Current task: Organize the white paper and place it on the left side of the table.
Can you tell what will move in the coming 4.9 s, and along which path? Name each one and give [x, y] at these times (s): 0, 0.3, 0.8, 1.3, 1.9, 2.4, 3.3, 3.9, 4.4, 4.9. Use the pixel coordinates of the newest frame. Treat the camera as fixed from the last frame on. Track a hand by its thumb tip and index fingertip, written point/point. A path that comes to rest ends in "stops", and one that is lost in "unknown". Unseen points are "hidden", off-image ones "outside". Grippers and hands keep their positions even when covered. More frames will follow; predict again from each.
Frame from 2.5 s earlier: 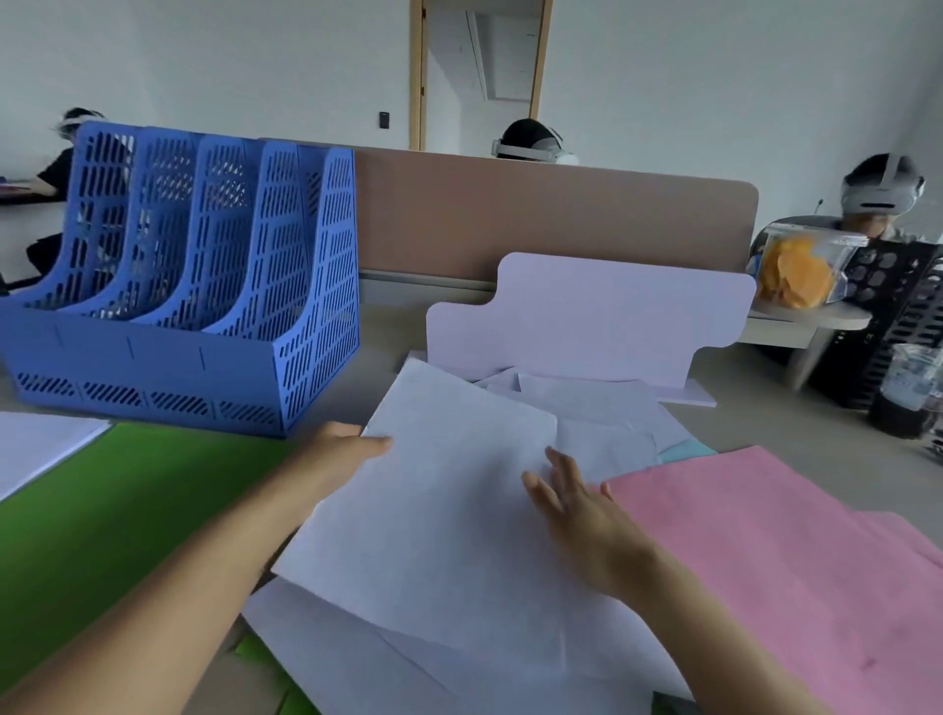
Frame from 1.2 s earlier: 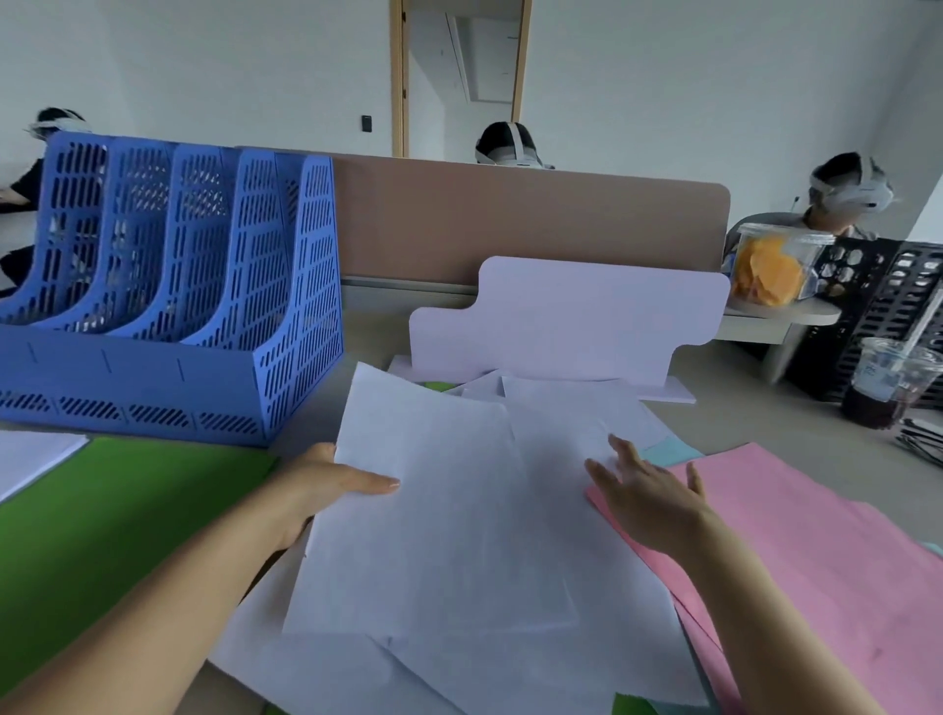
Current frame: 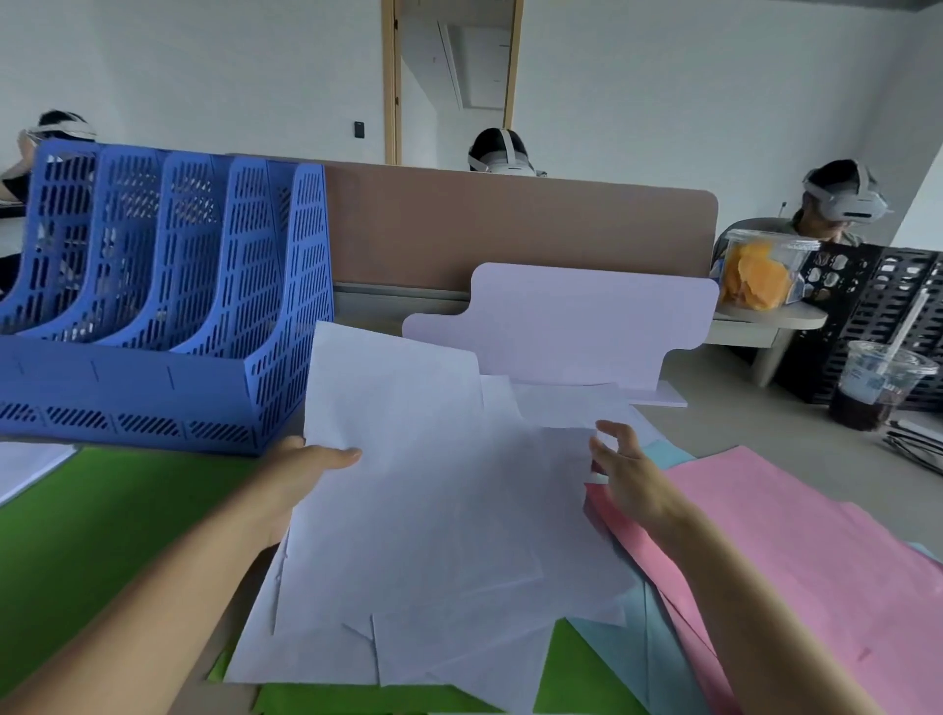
stack of white paper: [435, 516] [434, 503] [453, 509] [460, 523] [450, 388] [451, 327] [446, 367] [585, 461] [614, 466] [629, 449]
white paper sheet: [578, 410] [578, 410] [578, 410] [578, 410] [578, 410] [578, 410] [578, 410] [563, 398] [558, 393] [585, 366]
left hand: [363, 447]/[319, 437] [348, 443]/[304, 437] [374, 487]/[366, 438] [400, 438]/[392, 442] [391, 357]/[374, 327] [396, 275]/[375, 239] [405, 429]/[388, 402] [512, 414]/[518, 422] [516, 422]/[525, 419] [534, 429]/[519, 432]
right hand: [594, 441]/[592, 428] [619, 457]/[611, 470] [585, 457]/[580, 472] [529, 454]/[535, 481] [521, 363]/[521, 356] [506, 277]/[513, 254] [490, 408]/[501, 404] [623, 474]/[629, 476] [674, 494]/[666, 492] [680, 482]/[673, 478]

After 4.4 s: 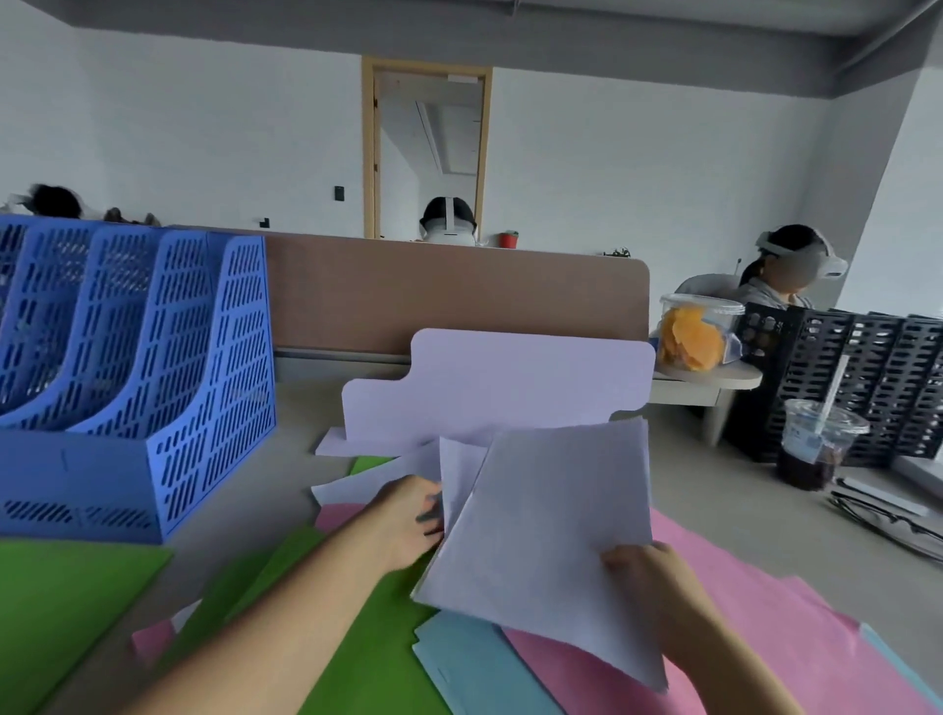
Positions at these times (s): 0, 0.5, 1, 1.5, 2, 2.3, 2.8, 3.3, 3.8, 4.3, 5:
stack of white paper: [548, 543] [563, 523] [537, 541] [530, 576] [524, 578] [528, 567] [498, 589] [546, 561] [530, 573] [531, 600] [503, 551]
white paper sheet: [463, 475] [483, 446] [429, 451] [376, 400] [369, 420] [353, 376] [483, 567] hidden hidden hidden hidden
white paper sheet: hidden hidden hidden hidden hidden [442, 497] [451, 490] [459, 484] [453, 409] [491, 541] hidden
left hand: [447, 496]/[458, 492] [466, 503]/[446, 508] [378, 431]/[361, 457] [300, 372]/[268, 398] [300, 404]/[267, 427] [286, 379]/[253, 409] [425, 509]/[406, 528] [457, 481]/[455, 480] [398, 370]/[378, 414] [431, 601]/[453, 591] [422, 505]/[401, 469]
right hand: [609, 573]/[601, 570] [614, 560]/[609, 555] [598, 570]/[590, 566] [609, 582]/[591, 578] [606, 584]/[585, 575] [610, 573]/[581, 559] [577, 530]/[551, 553] [633, 580]/[618, 566] [616, 588]/[613, 574] [602, 583]/[576, 582] [576, 524]/[561, 524]

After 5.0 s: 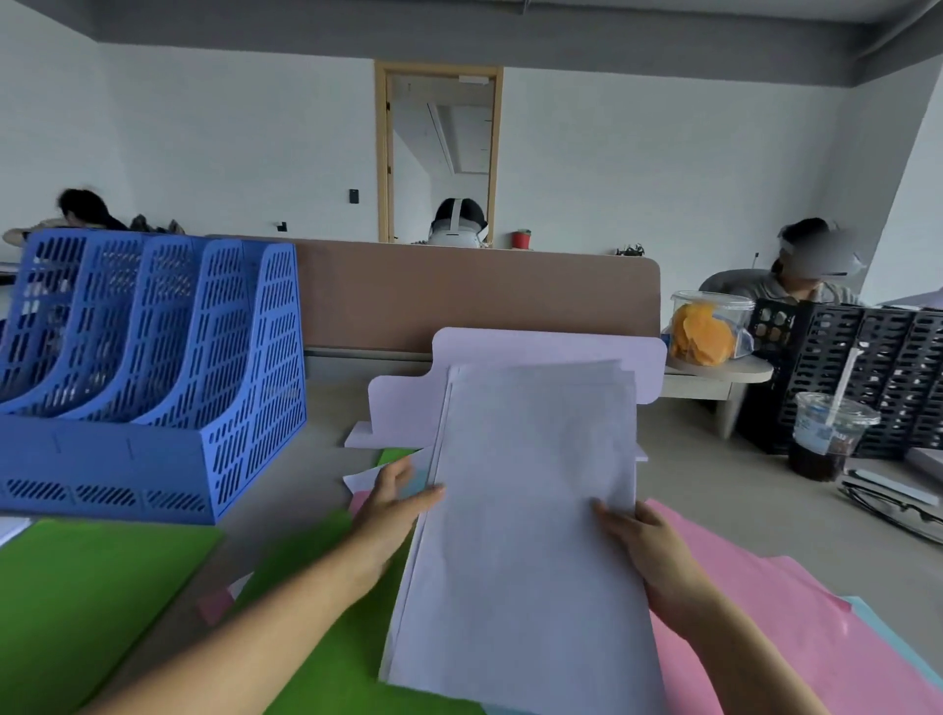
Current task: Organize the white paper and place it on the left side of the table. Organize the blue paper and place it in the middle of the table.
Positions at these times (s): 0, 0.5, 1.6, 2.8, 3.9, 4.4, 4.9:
stack of white paper: [523, 531] [482, 464] [150, 376] outside outside stops
stack of blue paper: [510, 664] [510, 664] [510, 664] [510, 664] [510, 664] [485, 656] [427, 604]
left hand: [448, 490]/[427, 458] [416, 405]/[408, 374] [37, 397]/[40, 368] outside [407, 540]/[401, 513] [468, 592]/[456, 589] [407, 578]/[412, 581]
right hand: [590, 507]/[576, 507] [563, 386]/[549, 383] [265, 387]/[271, 398] outside [461, 522]/[459, 525] [503, 546]/[493, 520] [461, 566]/[484, 496]

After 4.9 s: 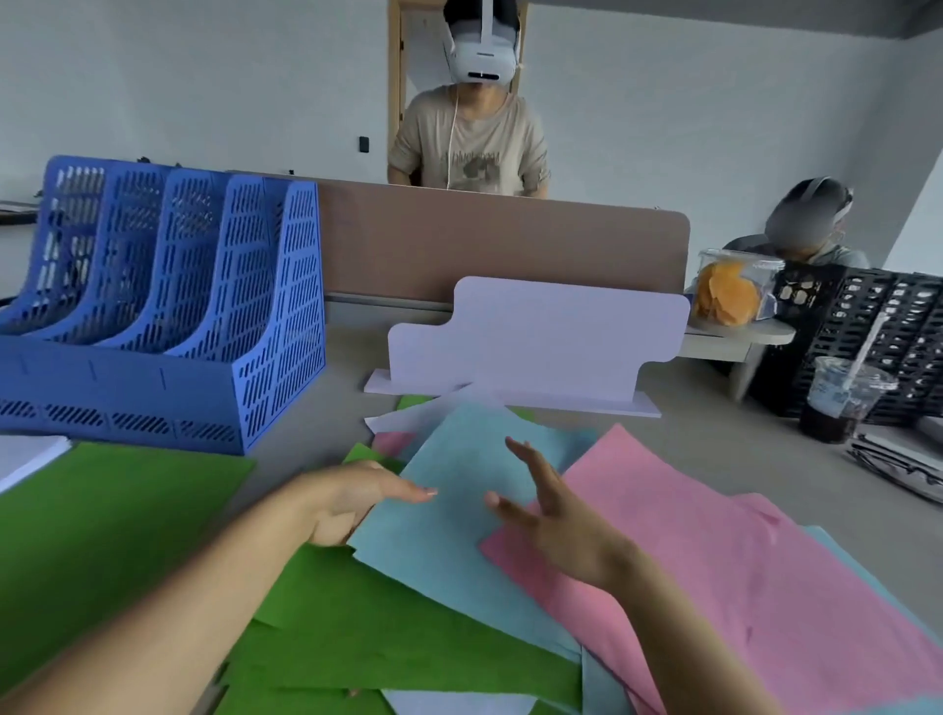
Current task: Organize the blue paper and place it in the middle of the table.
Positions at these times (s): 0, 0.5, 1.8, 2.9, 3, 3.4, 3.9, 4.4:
stack of blue paper: [471, 516] [437, 434] [447, 490] [413, 429] [402, 412] [416, 418] [434, 430] [440, 502]
blue paper sheet: [450, 443] [450, 443] [586, 482] [555, 466] [548, 429] [581, 403] [580, 354] [518, 372]
left hand: [435, 507]/[437, 512] [372, 447]/[369, 440] [391, 498]/[400, 487] [376, 461]/[388, 462] [370, 462]/[374, 467] [377, 464]/[392, 456] [390, 457]/[392, 457] [394, 484]/[406, 482]
right hand: [487, 497]/[508, 437] [562, 497]/[590, 453] [548, 472]/[567, 456] [561, 441]/[570, 443] [565, 408]/[581, 419] [575, 384]/[604, 393] [603, 318]/[603, 326] [599, 354]/[587, 353]

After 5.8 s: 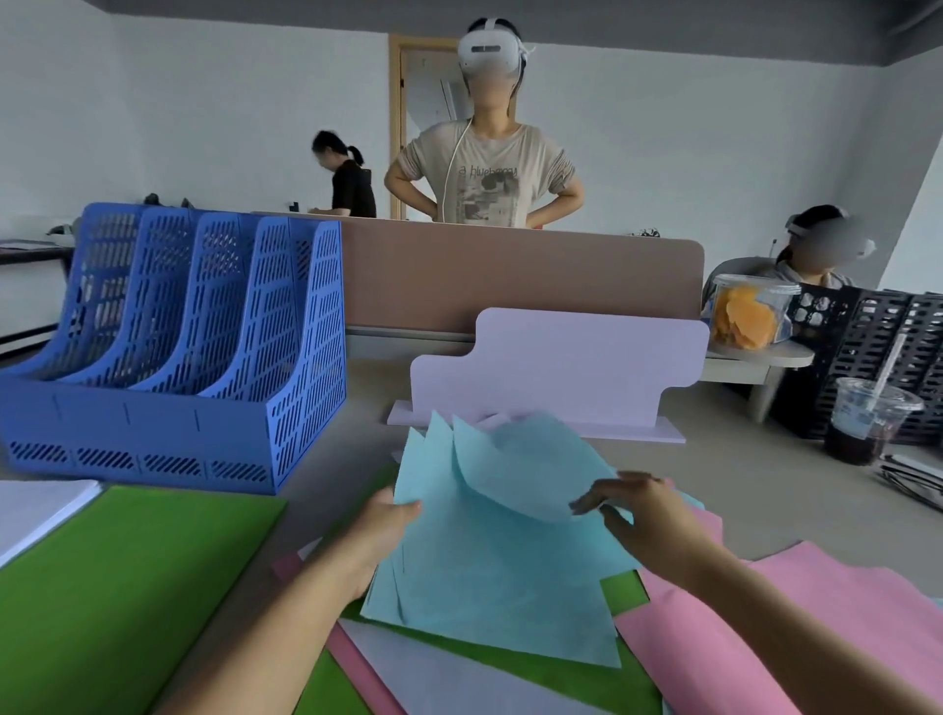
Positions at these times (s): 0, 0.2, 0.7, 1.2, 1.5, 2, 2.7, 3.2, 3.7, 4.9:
stack of blue paper: [494, 560] [493, 576] [502, 547] [502, 547] [505, 518] [488, 537] [502, 422] [517, 407] [537, 511] [514, 533]
blue paper sheet: [538, 472] [516, 488] [524, 497] hidden hidden hidden hidden hidden hidden hidden
blue paper sheet: hidden hidden hidden hidden hidden [680, 497] hidden hidden hidden [618, 395]
left hand: [421, 505]/[427, 495] [403, 491]/[416, 508] [435, 532]/[423, 518] [431, 528]/[412, 513] [436, 454]/[427, 489] [428, 503]/[428, 500] [450, 387]/[452, 379] [477, 415]/[466, 393] [484, 479]/[479, 470] [454, 493]/[464, 496]
right hand: [601, 505]/[574, 508] [613, 502]/[599, 498] [684, 501]/[617, 491] [495, 462]/[497, 417] [525, 421]/[541, 420] [555, 502]/[547, 493] [555, 385]/[558, 371] [574, 377]/[574, 375] [627, 453]/[620, 461] [710, 379]/[693, 387]

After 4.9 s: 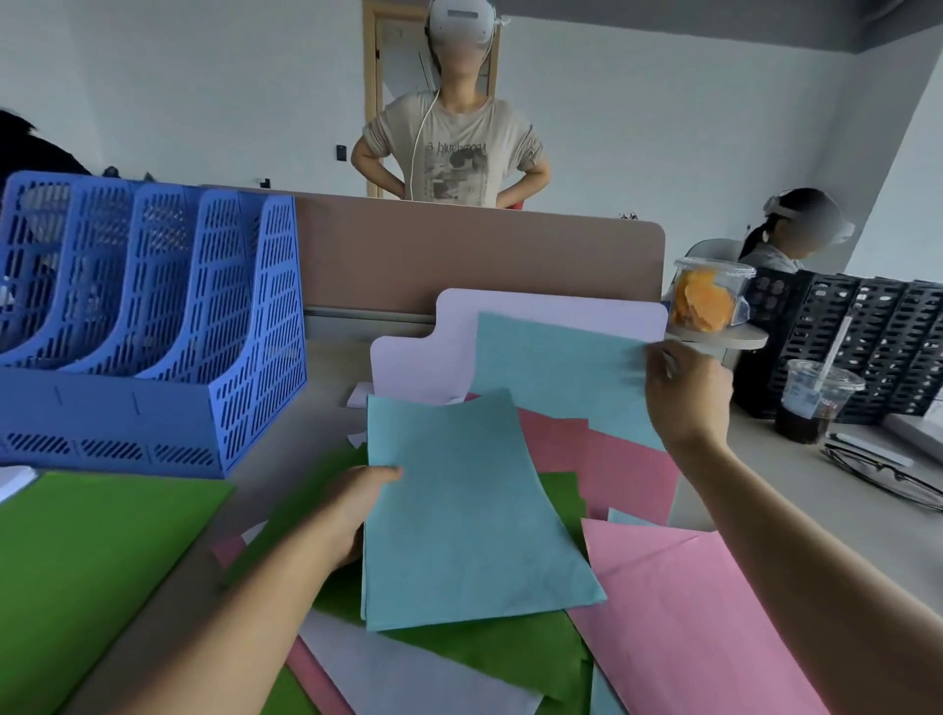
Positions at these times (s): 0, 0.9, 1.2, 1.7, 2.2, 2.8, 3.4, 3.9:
stack of blue paper: [464, 513] [448, 525] [464, 510] [459, 501] [467, 501] [463, 525] [447, 552] [464, 547]
blue paper sheet: [567, 376] [452, 473] [468, 495] hidden hidden hidden hidden hidden
blue paper sheet: [629, 519] [629, 519] [629, 519] [607, 548] [585, 577] [603, 438] [496, 545] [485, 563]
left hand: [405, 475]/[415, 477] [415, 506]/[425, 485] [402, 509]/[417, 480] [397, 504]/[416, 479] [402, 505]/[422, 479] [384, 511]/[406, 494] [385, 428]/[428, 496] [416, 502]/[417, 500]
right hand: [658, 360]/[642, 368] [401, 501]/[411, 515] [589, 483]/[571, 486] [621, 527]/[601, 518] [628, 443]/[628, 445] [657, 372]/[638, 343] [440, 515]/[389, 508] [543, 466]/[507, 463]

